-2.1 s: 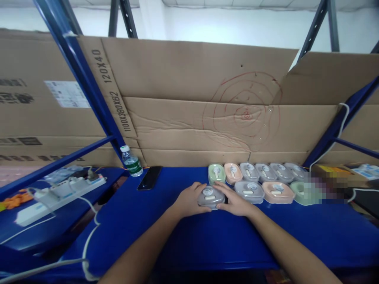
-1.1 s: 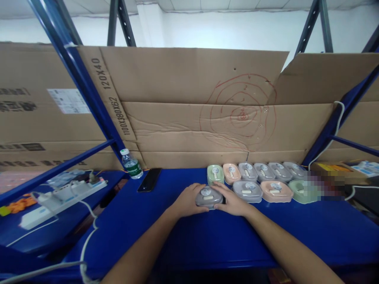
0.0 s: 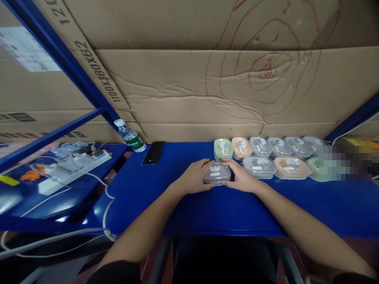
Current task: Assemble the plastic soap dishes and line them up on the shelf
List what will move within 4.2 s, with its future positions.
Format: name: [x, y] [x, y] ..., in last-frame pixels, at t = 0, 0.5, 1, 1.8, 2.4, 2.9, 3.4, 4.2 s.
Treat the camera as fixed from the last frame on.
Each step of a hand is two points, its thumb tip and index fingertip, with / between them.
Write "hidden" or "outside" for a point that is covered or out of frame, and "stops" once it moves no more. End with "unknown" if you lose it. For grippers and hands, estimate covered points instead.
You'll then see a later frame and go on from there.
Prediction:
clear soap dish lid with sticker: [217, 170] [215, 171] [215, 171] [214, 169] [214, 160] [177, 150] [177, 150] [170, 149]
grey slotted soap dish tray: [217, 175] [217, 176] [216, 175] [215, 175] [214, 173] [214, 173] [214, 173] [213, 168]
left hand: [213, 186]/[214, 162] [215, 186]/[215, 162] [214, 187]/[214, 162] [214, 185]/[214, 161] [200, 159]/[201, 154] [170, 150]/[163, 149] [181, 158]/[177, 155] [209, 182]/[208, 157]
right hand: [223, 183]/[219, 164] [223, 183]/[219, 164] [223, 183]/[218, 164] [222, 182]/[217, 163] [228, 173]/[230, 153] [226, 175]/[222, 161] [225, 184]/[217, 172] [222, 176]/[222, 173]

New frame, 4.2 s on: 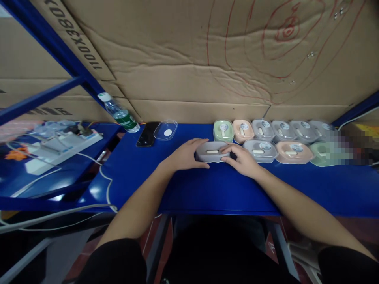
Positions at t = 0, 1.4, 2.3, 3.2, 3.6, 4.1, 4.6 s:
grey slotted soap dish tray: [213, 151] [208, 150] [202, 131] [202, 131] [187, 131] stops
cream soap dish base: hidden [211, 164] [211, 162] [189, 162] [198, 162] [204, 149] [205, 143]
left hand: [208, 166]/[208, 140] [203, 160]/[205, 143] [204, 148]/[202, 145] [201, 147]/[201, 141] [189, 143]/[187, 141] [189, 139]/[184, 130] [206, 163]/[206, 145]
right hand: [222, 159]/[222, 156] [218, 173]/[222, 138] [215, 184]/[222, 165] [207, 187]/[198, 166] [207, 181]/[202, 171] [210, 168]/[203, 164] [209, 174]/[203, 168]

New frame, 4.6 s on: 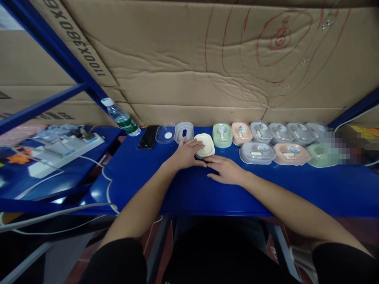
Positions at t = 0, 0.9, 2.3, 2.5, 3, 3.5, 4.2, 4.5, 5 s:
cream soap dish base: [204, 145] [202, 136] [200, 134] stops
clear soap dish lid with sticker: [222, 133] [221, 146] [162, 129] [164, 133] [160, 133] stops
green slotted soap dish tray: [222, 136] [221, 150] [212, 162] [211, 161] [211, 159] [217, 153] [217, 152] [215, 143] [217, 138]
left hand: [205, 165]/[205, 147] [198, 146]/[196, 136] [152, 132]/[154, 131] [153, 131]/[155, 135] [153, 126]/[151, 127] [212, 159]/[211, 141] [203, 154]/[208, 142] [205, 149]/[202, 145] [208, 158]/[204, 152]
right hand: [208, 176]/[203, 170] [214, 162]/[214, 144] [213, 178]/[206, 156] [214, 176]/[207, 157] [213, 175]/[210, 166] [223, 159]/[222, 159] [233, 157]/[229, 151] [224, 161]/[234, 137] [234, 148]/[241, 128]

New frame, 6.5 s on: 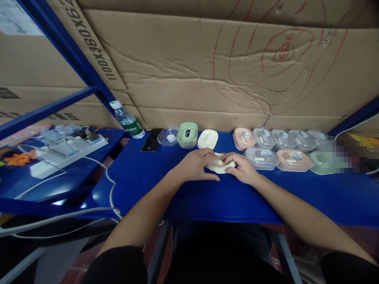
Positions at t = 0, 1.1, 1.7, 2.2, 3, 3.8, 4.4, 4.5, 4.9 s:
cream soap dish base: [220, 163] [223, 144] [207, 138] [209, 138] [210, 137] [213, 139] [208, 140] stops
clear soap dish lid with sticker: [262, 156] [262, 156] [262, 156] [262, 156] [262, 156] [262, 156] [262, 156] [262, 156] [272, 157]
grey slotted soap dish tray: [262, 161] [262, 161] [262, 161] [262, 161] [262, 161] [262, 161] [262, 161] [262, 161] [274, 163]
left hand: [219, 176]/[219, 160] [211, 158]/[214, 159] [204, 148]/[204, 147] [211, 153]/[212, 148] [210, 154]/[204, 140] [214, 155]/[207, 143] [212, 157]/[203, 149] [216, 161]/[208, 157] [218, 164]/[214, 158]
right hand: [226, 173]/[225, 167] [226, 153]/[223, 152] [217, 167]/[215, 163] [217, 166]/[215, 160] [216, 167]/[219, 146] [215, 166]/[219, 145] [213, 168]/[214, 147] [213, 168]/[212, 149] [229, 162]/[231, 145]

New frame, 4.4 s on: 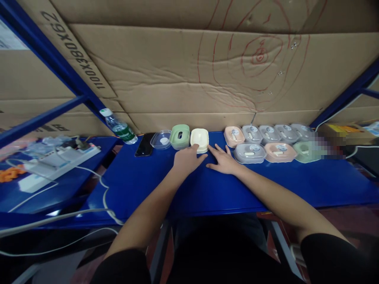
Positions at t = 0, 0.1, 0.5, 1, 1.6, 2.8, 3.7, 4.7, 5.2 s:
clear soap dish lid with sticker: [250, 151] [250, 151] [257, 150] [220, 153] [218, 155] [160, 116] [162, 136] [158, 135] [158, 135]
grey slotted soap dish tray: [250, 155] [250, 155] [258, 154] [219, 157] [217, 160] [218, 159] [219, 159] [216, 156] [218, 153]
left hand: [204, 155]/[196, 148] [208, 158]/[201, 155] [210, 162]/[206, 156] [213, 168]/[209, 148] [214, 170]/[212, 146] [168, 132]/[163, 132] [167, 140]/[156, 138] [214, 169]/[213, 147] [208, 163]/[211, 144]
right hand: [207, 166]/[206, 146] [207, 165]/[204, 148] [220, 158]/[221, 142] [216, 173]/[211, 150] [217, 167]/[214, 147] [221, 158]/[222, 138] [221, 162]/[217, 147] [218, 167]/[213, 150] [221, 157]/[219, 146]

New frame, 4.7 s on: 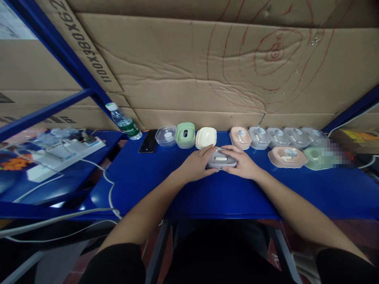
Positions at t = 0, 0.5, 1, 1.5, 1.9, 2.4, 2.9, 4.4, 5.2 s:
grey slotted soap dish tray: [221, 159] [224, 156] [234, 153] [228, 149] [185, 124] [184, 131] stops
cream soap dish base: hidden [223, 168] [223, 168] [223, 168] [223, 168] [223, 166] [224, 158] [213, 160] [201, 146]
left hand: [218, 171]/[218, 149] [212, 165]/[216, 145] [211, 161]/[224, 157] [214, 163]/[212, 158] [186, 137]/[183, 135] [186, 141]/[186, 136] [185, 141]/[187, 136] [219, 165]/[217, 149] [204, 153]/[202, 138]
right hand: [222, 170]/[218, 152] [226, 159]/[225, 148] [254, 139]/[239, 150] [257, 138]/[239, 141] [230, 152]/[231, 145] [230, 161]/[229, 160] [232, 153]/[233, 154] [221, 163]/[222, 148] [223, 160]/[218, 157]

